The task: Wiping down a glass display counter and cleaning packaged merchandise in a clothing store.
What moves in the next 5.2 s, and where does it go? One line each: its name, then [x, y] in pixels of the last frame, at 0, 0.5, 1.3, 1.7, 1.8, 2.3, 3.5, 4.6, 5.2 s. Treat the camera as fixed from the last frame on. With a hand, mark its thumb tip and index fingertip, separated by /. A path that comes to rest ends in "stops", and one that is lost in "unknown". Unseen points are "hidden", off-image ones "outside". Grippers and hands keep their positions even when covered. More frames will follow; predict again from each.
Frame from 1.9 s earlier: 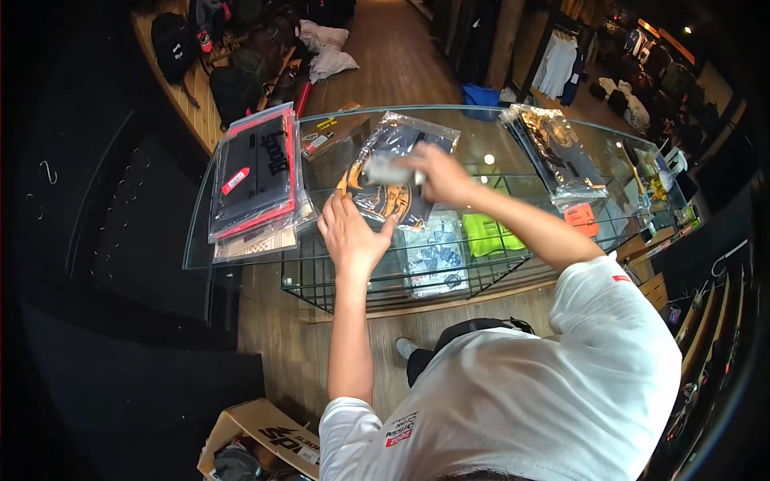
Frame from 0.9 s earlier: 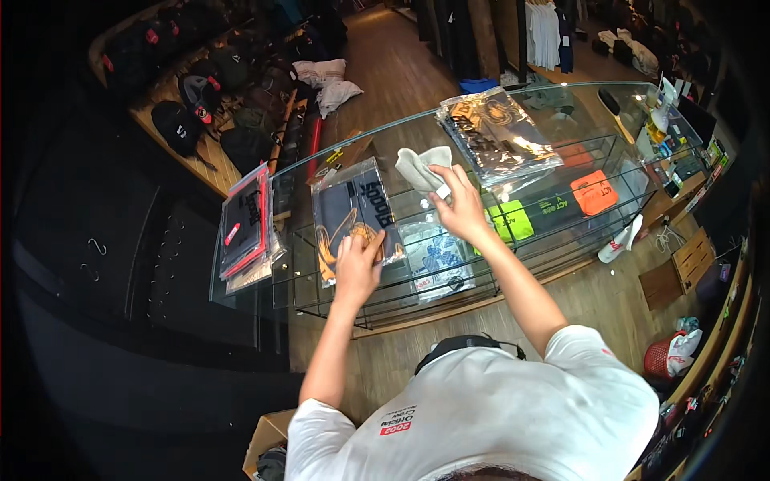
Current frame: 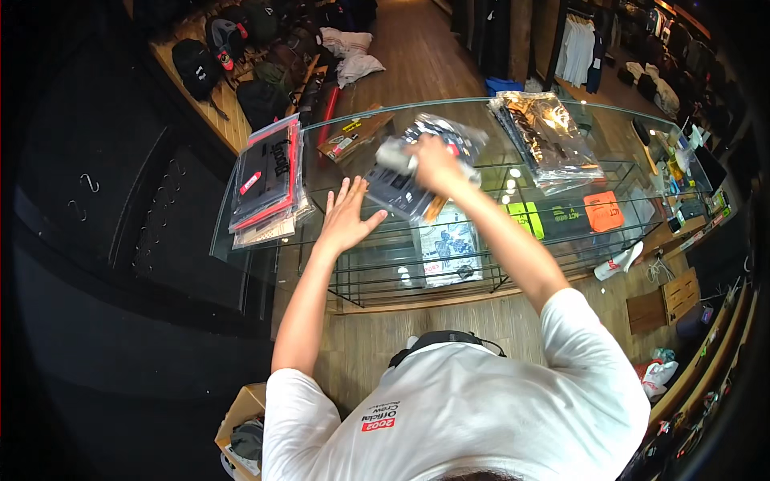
grey cleaning cloth: [401, 155] [416, 168] [453, 143] [453, 110] [409, 111] [431, 135] [375, 173] [383, 126] [386, 117]
bagged dark shirt with orange print: [423, 166] [416, 151] [415, 172] [415, 176] [417, 178] [408, 195] [433, 157] [418, 167] [423, 169]
left hand: [385, 214]/[362, 181] [405, 220]/[368, 179] [409, 210]/[377, 171] [403, 221]/[379, 173] [399, 224]/[379, 174] [396, 229]/[377, 179] [388, 199]/[359, 175] [390, 204]/[366, 179] [387, 205]/[377, 180]
right hand: [422, 168]/[408, 151] [438, 195]/[424, 171] [456, 178]/[453, 151] [457, 124]/[457, 114] [417, 136]/[412, 121] [448, 168]/[433, 147] [408, 181]/[387, 160] [405, 141]/[387, 128] [409, 131]/[391, 115]

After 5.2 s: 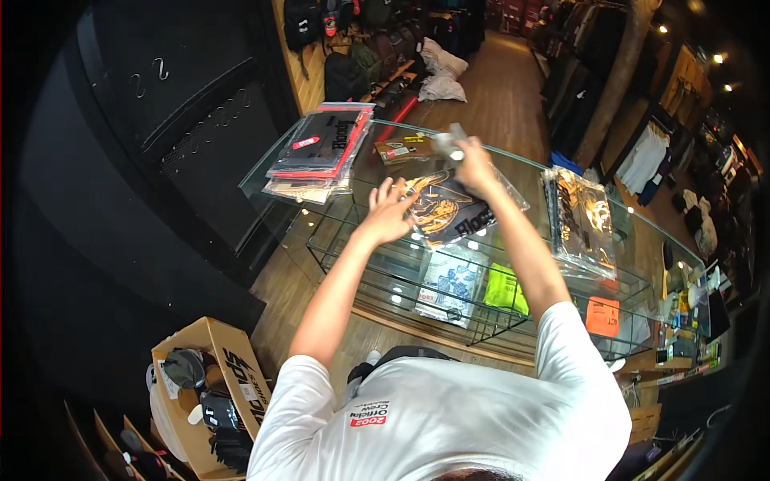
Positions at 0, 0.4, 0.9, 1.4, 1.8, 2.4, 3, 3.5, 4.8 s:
grey cleaning cloth: [449, 144] [453, 156] [535, 247] [629, 265] [631, 255] [628, 247] [650, 254] [666, 265] [405, 179]
bagged dark shirt with orange print: [461, 204] [470, 208] [476, 211] [507, 242] [590, 192] [577, 219] [589, 219] stops
bagged dark shirt with red print: [322, 141] [322, 141] [322, 141] [322, 141] [322, 141] [322, 141] [321, 140] [317, 144] [450, 198]
left hand: [415, 220]/[416, 195] [409, 192]/[411, 183] [432, 218]/[462, 207] [458, 243]/[480, 236] [567, 154]/[556, 142] [555, 193]/[539, 169] [349, 156]/[332, 158] [348, 143]/[344, 146] [413, 237]/[396, 188]
right hand: [463, 166]/[454, 145] [467, 174]/[464, 154] [550, 279]/[547, 249] [628, 289]/[634, 267] [622, 270]/[632, 258] [623, 272]/[634, 258] [646, 273]/[662, 262] [657, 281]/[675, 281] [420, 204]/[413, 177]

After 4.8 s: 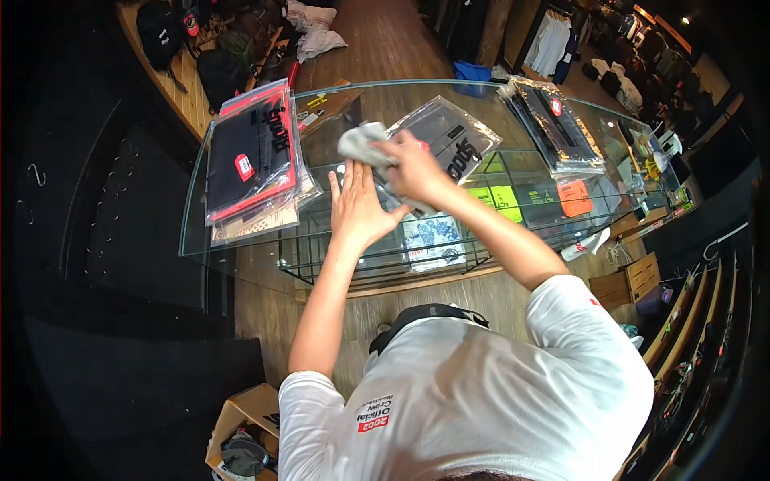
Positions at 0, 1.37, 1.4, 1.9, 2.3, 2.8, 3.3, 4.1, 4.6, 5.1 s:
grey cleaning cloth: [367, 147] [446, 83] [436, 80] [463, 102] [358, 145] [456, 111] [446, 84] [538, 155] [540, 122] [350, 152]
bagged dark shirt with red print: [433, 150] [427, 148] [423, 149] [424, 147] [433, 142] [423, 148] [429, 148] [467, 177] [430, 145] [438, 152]
left hand: [408, 208]/[362, 161] [413, 199]/[365, 153] [410, 201]/[362, 156] [412, 200]/[359, 157] [411, 205]/[347, 162] [419, 204]/[349, 158] [420, 203]/[349, 161] [427, 235]/[456, 212] [376, 163]/[333, 137] [402, 205]/[357, 172]
right hand: [395, 168]/[376, 142] [445, 102]/[443, 81] [435, 103]/[433, 84] [471, 119]/[468, 100] [376, 172]/[362, 148] [458, 138]/[455, 119] [452, 104]/[448, 86] [544, 180]/[549, 156] [540, 145]/[552, 119] [368, 154]/[356, 135]

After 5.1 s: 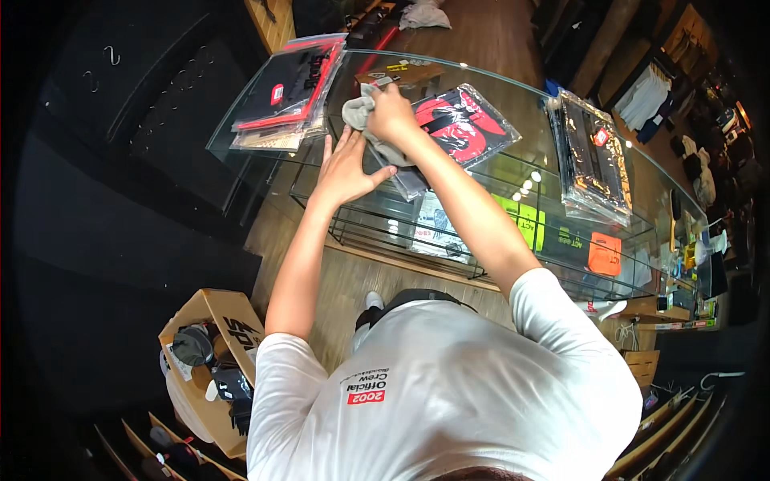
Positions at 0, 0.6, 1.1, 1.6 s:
grey cleaning cloth: [361, 114] [399, 92] [474, 73] [495, 90]
right hand: [376, 119]/[372, 101] [415, 115]/[415, 91] [484, 97]/[476, 77] [505, 116]/[498, 95]

